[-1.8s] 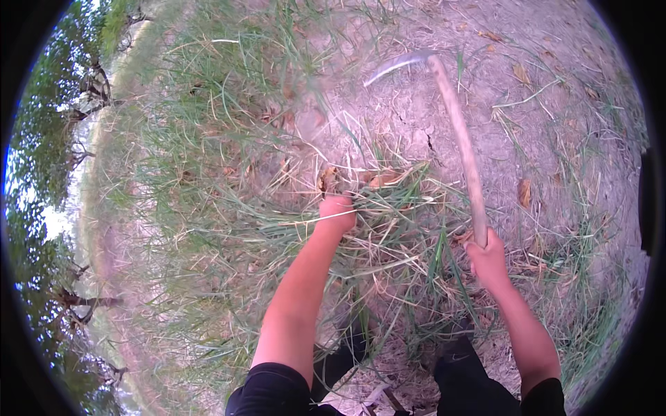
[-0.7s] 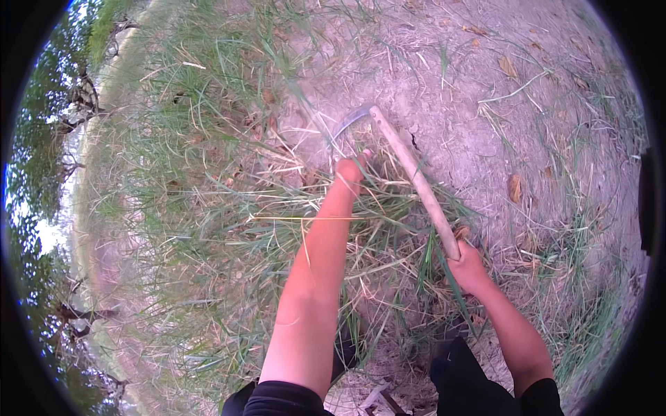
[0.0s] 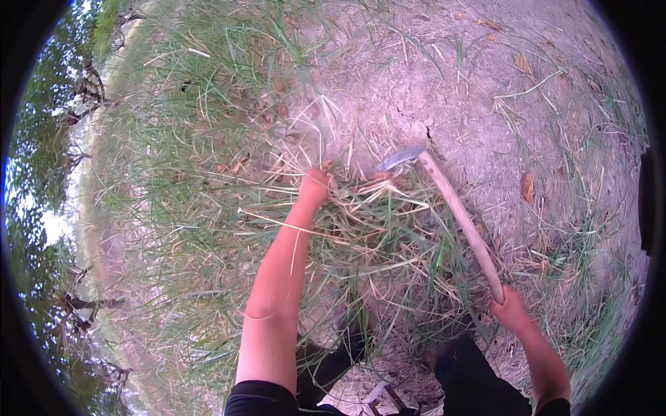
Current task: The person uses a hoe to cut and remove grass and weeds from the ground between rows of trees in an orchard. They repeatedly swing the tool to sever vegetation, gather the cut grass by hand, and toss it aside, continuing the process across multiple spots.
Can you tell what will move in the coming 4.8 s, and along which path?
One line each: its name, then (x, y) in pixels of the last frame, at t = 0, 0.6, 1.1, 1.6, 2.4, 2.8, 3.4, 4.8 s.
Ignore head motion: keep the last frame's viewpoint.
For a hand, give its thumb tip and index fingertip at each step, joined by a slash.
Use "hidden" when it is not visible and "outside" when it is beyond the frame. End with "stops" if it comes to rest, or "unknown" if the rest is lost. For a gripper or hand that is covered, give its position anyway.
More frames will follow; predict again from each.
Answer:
sickle with long wooden handle: (455, 203) (462, 141) (441, 201) (428, 170) (407, 178) (440, 200) (498, 240) (470, 159)
large bundle of cut grass: (343, 213) (359, 217) (360, 235) (353, 237) (348, 234) (373, 252) (404, 285) (387, 288)
left hand: (330, 179)/(329, 180) (360, 186)/(353, 181) (344, 203)/(331, 188) (345, 210)/(340, 210) (323, 187)/(322, 185) (363, 236)/(352, 215) (417, 268)/(385, 248) (383, 253)/(368, 253)
right hand: (491, 303)/(497, 295) (482, 260)/(487, 256) (477, 298)/(483, 291) (455, 271)/(461, 263) (450, 260)/(454, 252) (480, 303)/(484, 295) (518, 334)/(522, 330) (481, 280)/(486, 273)

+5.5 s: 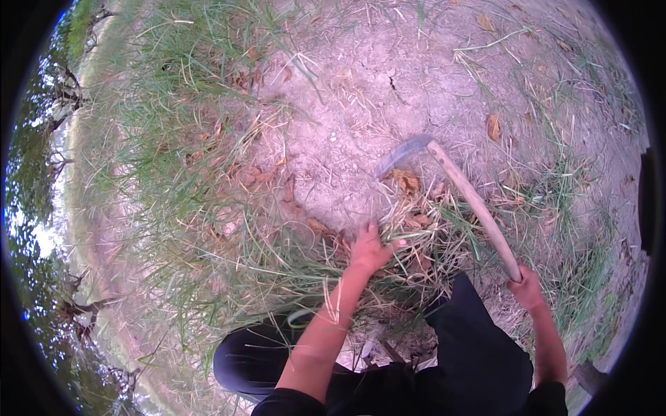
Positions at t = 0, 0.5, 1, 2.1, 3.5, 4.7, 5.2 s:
sickle with long wooden handle: (468, 192) (475, 165) (475, 157) (445, 267) (498, 185) (454, 250) (435, 248)
large bundle of cut grass: (385, 260) (381, 251) (378, 249) (395, 228) (535, 257) stops
left hand: (401, 247)/(370, 220) (421, 200)/(386, 203) (392, 194)/(392, 197) (415, 136)/(419, 139) (417, 325)/(418, 316) (404, 301)/(408, 279) (392, 282)/(386, 261)
right hand: (511, 283)/(515, 278) (496, 267)/(500, 261) (480, 267)/(485, 264) (448, 318)/(451, 312) (507, 267)/(514, 264) (504, 246)/(525, 219) (497, 246)/(519, 220)

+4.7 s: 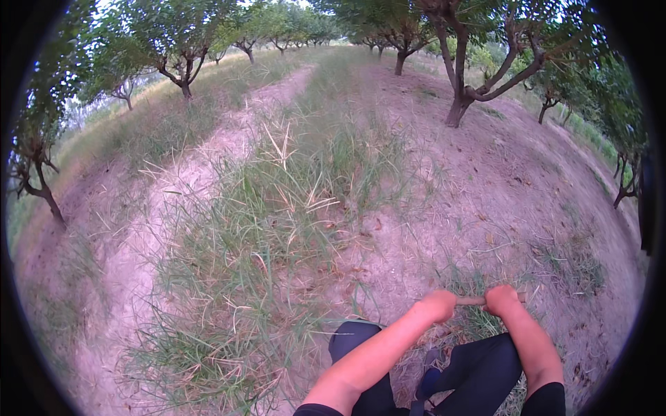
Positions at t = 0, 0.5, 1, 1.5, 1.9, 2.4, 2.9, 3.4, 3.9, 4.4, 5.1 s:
sickle with long wooden handle: (464, 302) (455, 302) (447, 266) (427, 255) (423, 253) (417, 250) (416, 247) (416, 244) (417, 246) (410, 241) (416, 257)
left hand: (446, 312)/(447, 307) (441, 305)/(437, 299) (439, 268)/(427, 273) (417, 241)/(418, 251) (412, 238)/(413, 246) (413, 237)/(412, 244) (411, 233)/(412, 239) (407, 231)/(408, 236) (408, 232)/(410, 237) (417, 230)/(418, 237) (428, 263)/(414, 255)
right hand: (484, 310)/(493, 300) (480, 309)/(490, 301) (473, 290)/(485, 284) (468, 282)/(480, 275) (515, 274)/(524, 265) (489, 388)/(487, 382) (493, 383)/(490, 378) (474, 370)/(474, 367) (473, 371)/(473, 370) (498, 324)/(498, 318) (414, 318)/(418, 316)

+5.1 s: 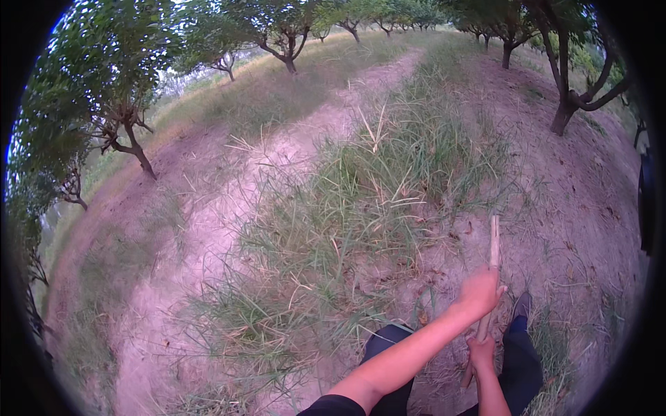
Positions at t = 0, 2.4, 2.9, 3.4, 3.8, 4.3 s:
sickle with long wooden handle: (493, 276) hidden (471, 270) (485, 294) (434, 317) (488, 274)

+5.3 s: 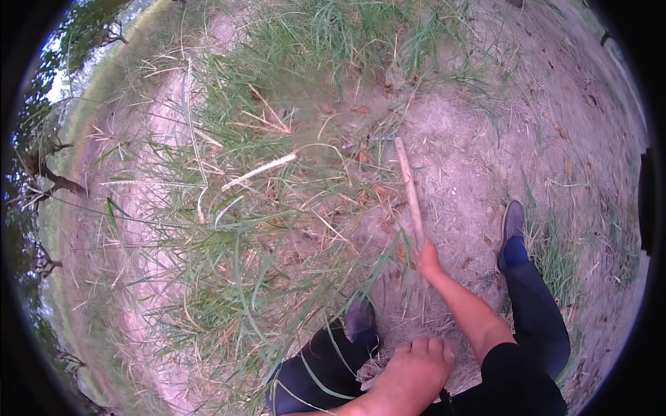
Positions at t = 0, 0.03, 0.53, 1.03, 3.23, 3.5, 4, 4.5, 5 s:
sickle with long wooden handle: (410, 189) (400, 198) (468, 142) (444, 161) (442, 153) (435, 232) (466, 245) (456, 241) (450, 268)
left hand: (432, 369)/(435, 357) (428, 370)/(430, 357) (438, 371)/(441, 360) (433, 370)/(437, 357) (426, 362)/(433, 345) (431, 361)/(434, 348) (437, 355)/(443, 342) (438, 350)/(444, 336) (436, 345)/(441, 334)
right hand: (414, 248)/(420, 242) (412, 260)/(417, 253) (439, 194)/(445, 191) (445, 215)/(449, 214) (435, 227)/(441, 221) (439, 298)/(444, 294) (469, 307)/(475, 301) (452, 295)/(455, 293) (451, 318)/(453, 319)

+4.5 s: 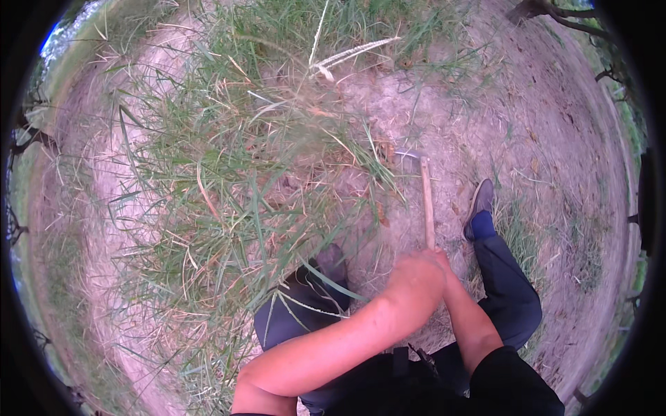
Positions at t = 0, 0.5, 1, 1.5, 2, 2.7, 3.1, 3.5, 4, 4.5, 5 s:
sickle with long wooden handle: (429, 206) (421, 232) (424, 185) (445, 164) (400, 198) (410, 206) (434, 159) (431, 272) (398, 249) (408, 200) (391, 165)
small bunch of long green grass: hidden hidden hidden hidden hidden (357, 185) (357, 185) (342, 205) (340, 199) (317, 208) (288, 226)
left hand: (424, 285)/(429, 272) (422, 280)/(426, 271) (421, 283)/(424, 273) (422, 284)/(425, 274) (422, 289)/(424, 276) (404, 261)/(404, 252) (374, 222)/(364, 201) (328, 217)/(326, 217) (325, 214)/(328, 203) (331, 230)/(317, 218) (298, 234)/(284, 229)
right hand: (423, 256)/(425, 255) (420, 280)/(422, 282) (420, 237)/(422, 240) (423, 204)/(426, 207) (413, 250)/(416, 248) (440, 247)/(441, 242) (445, 208)/(448, 204) (460, 313)/(466, 304) (412, 291)/(416, 286) (421, 258)/(427, 255) (399, 221)/(406, 215)

